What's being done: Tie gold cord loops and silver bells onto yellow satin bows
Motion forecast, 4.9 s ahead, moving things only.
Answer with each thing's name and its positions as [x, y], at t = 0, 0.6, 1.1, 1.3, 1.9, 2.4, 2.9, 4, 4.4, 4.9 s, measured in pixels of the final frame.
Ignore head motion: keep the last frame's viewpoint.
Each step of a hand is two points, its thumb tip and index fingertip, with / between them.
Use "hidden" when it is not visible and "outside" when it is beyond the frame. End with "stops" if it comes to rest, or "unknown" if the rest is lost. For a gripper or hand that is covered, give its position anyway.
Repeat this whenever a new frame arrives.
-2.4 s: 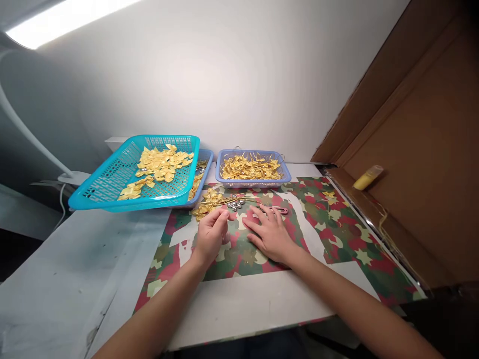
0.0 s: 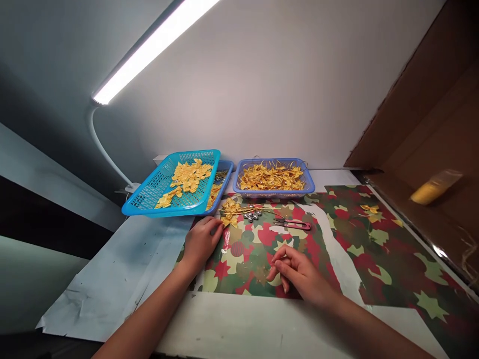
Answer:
yellow satin bow: [225, 220] [285, 242] [274, 238] [275, 240] [277, 245] [278, 246] [277, 246] [280, 252] [278, 246] [278, 245]
thin gold cord: [283, 259] [285, 250] [287, 242] [284, 245] hidden hidden hidden hidden hidden hidden
left hand: [222, 224]/[223, 226] [280, 248]/[282, 248] [275, 242]/[265, 239] [277, 245]/[269, 247] [275, 247]/[276, 238] [276, 248]/[277, 240] [276, 249]/[277, 240] [279, 256]/[279, 246] [276, 252]/[277, 241] [279, 251]/[279, 241]
right hand: [274, 259]/[276, 268] [290, 240]/[286, 243] [292, 239]/[290, 240] [285, 244]/[284, 251] [285, 253]/[281, 259] [285, 253]/[278, 257] [285, 253]/[279, 256] [279, 254]/[278, 264] [281, 252]/[278, 255] [288, 247]/[283, 242]

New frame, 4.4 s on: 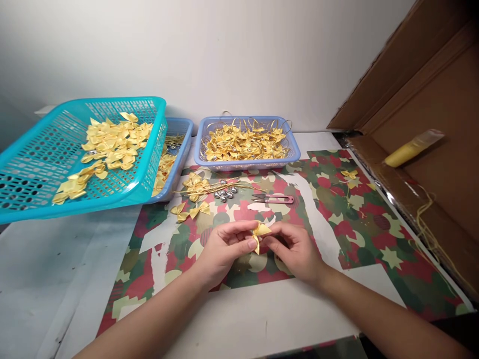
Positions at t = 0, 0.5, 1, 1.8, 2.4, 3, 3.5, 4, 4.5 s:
yellow satin bow: [260, 235] [260, 235] [265, 249] [263, 242] [248, 237] stops
small silver bell: hidden hidden hidden hidden hidden [249, 223] [259, 235] [261, 241] hidden
thin gold cord: hidden hidden hidden [275, 234] [264, 242] hidden hidden hidden hidden
left hand: [258, 243]/[258, 226] [261, 240]/[260, 225] [270, 249]/[271, 235] [265, 245]/[267, 233] [227, 219]/[236, 207] [249, 223]/[248, 213] [261, 240]/[256, 221] [263, 245]/[257, 227] [258, 242]/[260, 246]
right hand: [263, 238]/[260, 242] [272, 233]/[267, 230] [271, 236]/[268, 245] [294, 230]/[290, 239] [272, 239]/[271, 246] [265, 234]/[267, 234] [266, 244]/[274, 246] [265, 245]/[271, 247] [258, 250]/[252, 248]

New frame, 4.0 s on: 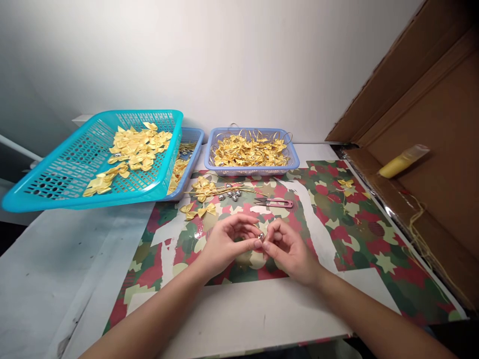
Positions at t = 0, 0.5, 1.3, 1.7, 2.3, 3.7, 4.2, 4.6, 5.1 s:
yellow satin bow: [250, 234] [250, 234] [260, 230] [263, 234] [261, 234] stops
left hand: [263, 241]/[258, 225] [258, 238]/[260, 242] [256, 233]/[254, 237] [259, 235]/[256, 240] [257, 239]/[257, 240] [257, 239]/[252, 244] [262, 237]/[247, 240] [262, 237]/[248, 243] [264, 238]/[250, 244]
right hand: [265, 241]/[270, 244] [259, 246]/[253, 243] [274, 237]/[279, 258] [270, 242]/[280, 260] [270, 244]/[280, 260] [269, 243]/[277, 261] [270, 246]/[272, 264] stops

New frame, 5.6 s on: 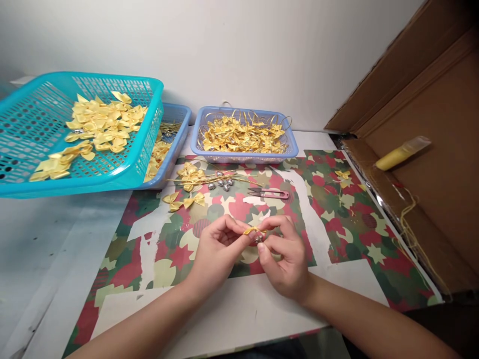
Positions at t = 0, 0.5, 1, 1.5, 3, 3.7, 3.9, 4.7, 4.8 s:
small silver bell: [259, 239] [260, 240] hidden hidden hidden hidden hidden [250, 245] [251, 245]
left hand: [260, 234]/[244, 238] [255, 235]/[245, 244] [257, 234]/[241, 243] [244, 234]/[241, 239] [252, 239]/[255, 246] [251, 238]/[254, 245] [250, 237]/[251, 245] [250, 235]/[245, 240] [249, 236]/[247, 241]
right hand: [265, 244]/[266, 263] [266, 244]/[265, 263] [262, 246]/[255, 259] [259, 236]/[253, 248] [258, 232]/[253, 249] [258, 232]/[252, 248] [256, 232]/[253, 247] [250, 248]/[255, 231] [251, 247]/[257, 233]

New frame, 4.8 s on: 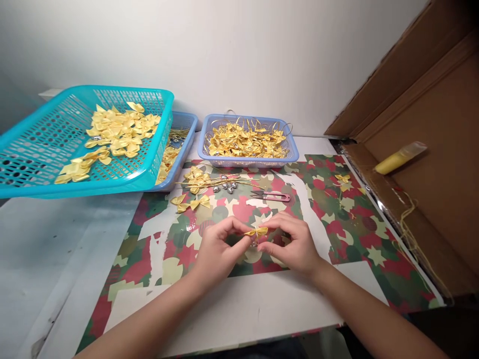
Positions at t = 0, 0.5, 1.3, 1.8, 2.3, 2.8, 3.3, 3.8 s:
yellow satin bow: [257, 232] [257, 239] [256, 235] [261, 235] [258, 232] [260, 238] [260, 241] [261, 246]
small silver bell: [254, 244] hidden hidden hidden [258, 236] [261, 231] [259, 231] hidden
thin gold cord: [257, 236] hidden hidden [262, 228] [276, 220] [273, 224] [270, 230] [270, 233]
left hand: [252, 236]/[250, 240] [253, 240]/[256, 245] [251, 235]/[254, 241] [252, 236]/[255, 246] [258, 234]/[259, 229] [263, 235]/[258, 236] [260, 226]/[259, 236] [263, 234]/[259, 240]
right hand: [254, 246]/[259, 233] [259, 233]/[259, 242] [261, 227]/[259, 229] [267, 219]/[267, 223] [291, 201]/[291, 204] [283, 201]/[288, 205] [280, 208]/[282, 212] [280, 208]/[282, 211]

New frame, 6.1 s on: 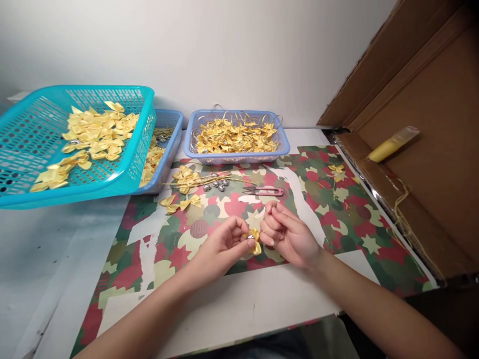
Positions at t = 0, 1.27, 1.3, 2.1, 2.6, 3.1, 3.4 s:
yellow satin bow: [255, 241] [255, 237] [257, 236] [260, 237] [263, 247] [257, 237] [257, 237]
small silver bell: [251, 238] [247, 239] [247, 239] [252, 241] [258, 253] [254, 244] [256, 246]
left hand: [257, 239]/[248, 238] [254, 236]/[247, 231] [254, 236]/[247, 231] [259, 243]/[257, 221] [262, 239]/[258, 250] [259, 230]/[251, 240] [258, 232]/[258, 228]
right hand: [269, 208]/[272, 215] [278, 199]/[282, 206] [278, 198]/[282, 206] [276, 199]/[281, 205] [273, 203]/[277, 208] [275, 201]/[277, 207] [263, 222]/[263, 230]

